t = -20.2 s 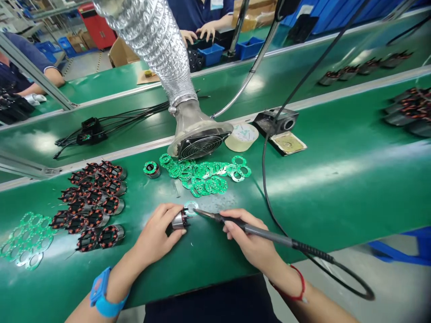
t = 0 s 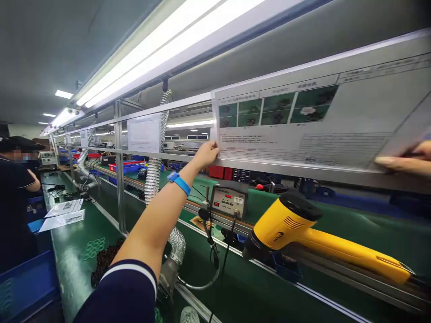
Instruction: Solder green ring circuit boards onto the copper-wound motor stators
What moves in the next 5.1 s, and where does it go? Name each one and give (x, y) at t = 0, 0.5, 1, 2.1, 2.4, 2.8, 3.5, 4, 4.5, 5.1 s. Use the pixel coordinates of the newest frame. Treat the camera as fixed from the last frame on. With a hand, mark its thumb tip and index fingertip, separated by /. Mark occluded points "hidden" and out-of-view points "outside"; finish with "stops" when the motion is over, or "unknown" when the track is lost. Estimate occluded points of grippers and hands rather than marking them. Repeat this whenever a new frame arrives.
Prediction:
soldering iron: hidden hidden hidden hidden outside outside outside outside (125, 310) (127, 306)
laminated instruction sheet: (317, 117) (310, 114) (291, 119) (411, 115) hidden hidden hidden hidden hidden hidden
left hand: (222, 146)/(224, 150) (218, 105)/(225, 108) (224, 104)/(223, 102) (221, 253)/(223, 236) outside (109, 321)/(114, 312) (145, 275)/(148, 270) (125, 286)/(126, 286) (129, 292)/(127, 294) (129, 293)/(127, 297)

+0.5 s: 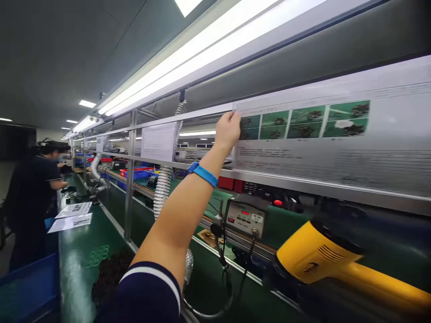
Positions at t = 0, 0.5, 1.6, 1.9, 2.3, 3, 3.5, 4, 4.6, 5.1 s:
laminated instruction sheet: (337, 130) (312, 135) outside hidden hidden hidden hidden hidden hidden hidden
left hand: (231, 117)/(238, 120) (237, 117)/(236, 114) (236, 280)/(237, 258) unknown

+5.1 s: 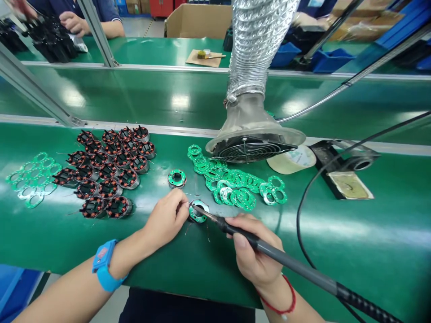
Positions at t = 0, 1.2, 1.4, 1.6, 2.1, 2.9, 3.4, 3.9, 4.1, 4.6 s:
soldering iron: (259, 245) (213, 236) (215, 251) (221, 251) (270, 258) (213, 235) (213, 234) (219, 249) (247, 250) (267, 264)
left hand: (185, 203)/(185, 209) (192, 215)/(191, 218) (194, 215)/(192, 218) (191, 213)/(189, 217) (185, 211)/(184, 214) (186, 210)/(185, 213) (188, 215)/(188, 220) (187, 212)/(185, 218) stops
right hand: (233, 232)/(226, 221) (197, 229)/(196, 208) (202, 234)/(194, 220) (208, 229)/(199, 216) (234, 241)/(224, 229) (202, 227)/(192, 205) (194, 228)/(197, 203) (206, 229)/(197, 216) (220, 231)/(219, 214) (231, 242)/(224, 232)

